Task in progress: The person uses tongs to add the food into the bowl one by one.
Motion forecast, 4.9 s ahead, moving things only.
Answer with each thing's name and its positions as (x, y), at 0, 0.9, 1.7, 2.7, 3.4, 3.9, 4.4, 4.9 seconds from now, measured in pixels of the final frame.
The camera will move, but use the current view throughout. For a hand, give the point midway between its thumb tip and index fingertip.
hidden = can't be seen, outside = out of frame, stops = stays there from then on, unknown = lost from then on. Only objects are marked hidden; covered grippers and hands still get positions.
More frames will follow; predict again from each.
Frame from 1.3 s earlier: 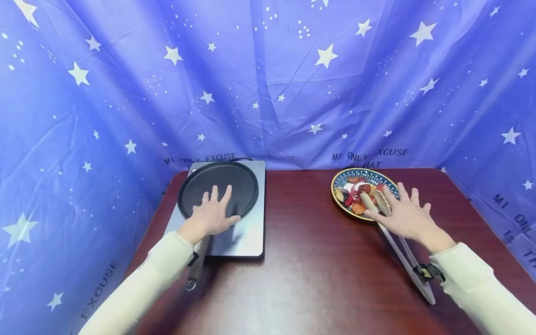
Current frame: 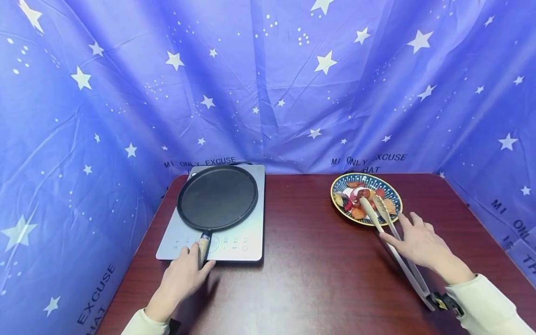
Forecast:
cream-tipped metal tongs: (399, 248) (397, 247) (394, 234) (392, 218) (400, 222) (395, 215) (385, 206) (391, 208)
right hand: (398, 224) (404, 252) (416, 254) (410, 236) (422, 237) (416, 232) (404, 219) (414, 224)

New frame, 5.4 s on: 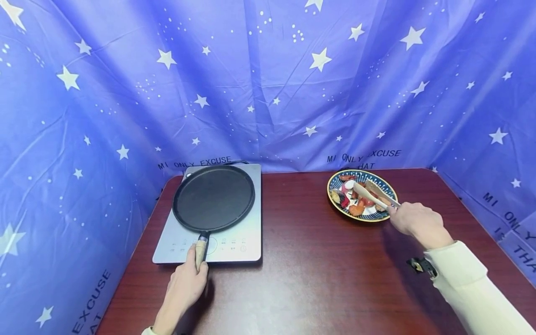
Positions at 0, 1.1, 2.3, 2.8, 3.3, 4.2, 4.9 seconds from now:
cream-tipped metal tongs: (385, 201) (377, 200) (381, 202) (386, 205) (392, 208) (381, 210) (351, 212)
reddish-brown chicken drumstick: (346, 178) (346, 178) (346, 178) (352, 180) (358, 179) (346, 179) (317, 179)
right hand: (407, 214) (393, 212) (397, 213) (401, 219) (406, 222) (396, 227) (367, 228)

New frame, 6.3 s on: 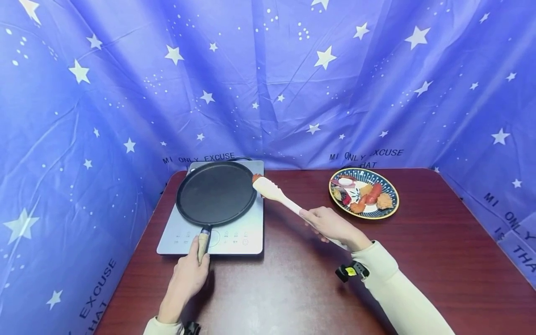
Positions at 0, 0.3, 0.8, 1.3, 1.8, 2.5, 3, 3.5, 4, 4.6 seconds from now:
cream-tipped metal tongs: (294, 207) (282, 206) (267, 205) (260, 203) (255, 200) (243, 200) (240, 197) (238, 194) stops
reddish-brown chicken drumstick: (256, 179) (244, 180) (231, 183) (224, 183) (222, 183) (210, 182) (208, 180) (207, 178) stops
right hand: (310, 222) (299, 220) (284, 217) (275, 214) (271, 211) (256, 209) (254, 207) (250, 205) stops

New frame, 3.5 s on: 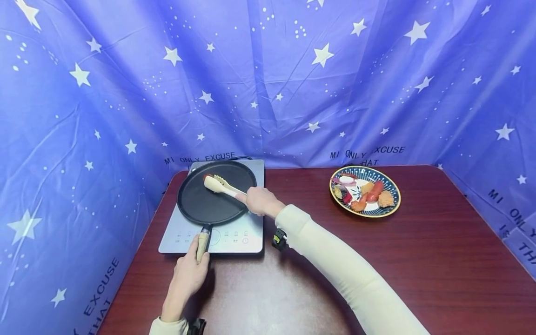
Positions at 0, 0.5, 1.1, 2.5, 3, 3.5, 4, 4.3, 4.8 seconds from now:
cream-tipped metal tongs: (237, 194) (235, 194) (235, 193) (288, 185) (318, 187) (347, 185) (365, 190) (370, 189) (377, 191)
right hand: (249, 204) (248, 203) (246, 202) (303, 195) (333, 195) (361, 195) (375, 195) (382, 198) (392, 203)

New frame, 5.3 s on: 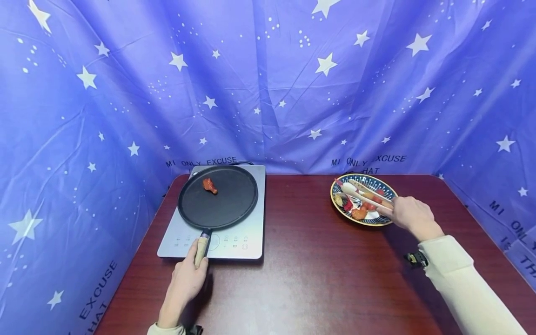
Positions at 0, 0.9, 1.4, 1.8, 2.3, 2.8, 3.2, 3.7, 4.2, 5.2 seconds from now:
cream-tipped metal tongs: (378, 200) (376, 201) (377, 205) (377, 206) (371, 203) (362, 201) (353, 201) (339, 203) (325, 207) (290, 209)
purple and white onion slice: (347, 187) (346, 188) (347, 186) (348, 181) (344, 173) (333, 168) (323, 168) (308, 170) (289, 175) (252, 183)
right hand: (394, 213) (394, 214) (395, 218) (392, 222) (386, 220) (375, 217) (366, 217) (353, 218) (339, 221) (307, 223)

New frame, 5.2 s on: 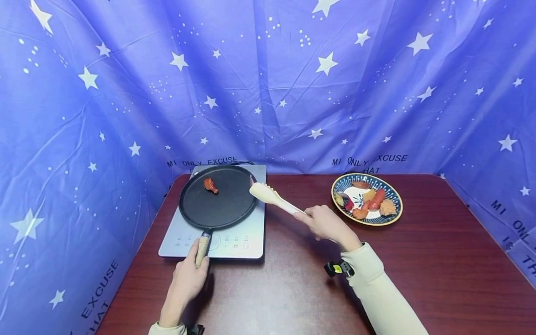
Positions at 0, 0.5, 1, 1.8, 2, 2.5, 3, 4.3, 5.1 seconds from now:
cream-tipped metal tongs: (291, 208) (278, 207) (274, 206) (267, 200) (266, 200) (262, 196) (258, 195) (253, 191) (250, 189)
purple and white onion slice: (253, 182) (240, 184) (237, 184) (232, 182) (231, 181) (227, 179) (224, 176) (222, 173) (221, 173)
right hand: (307, 222) (295, 221) (290, 217) (282, 210) (280, 209) (276, 206) (271, 203) (266, 200) (263, 198)

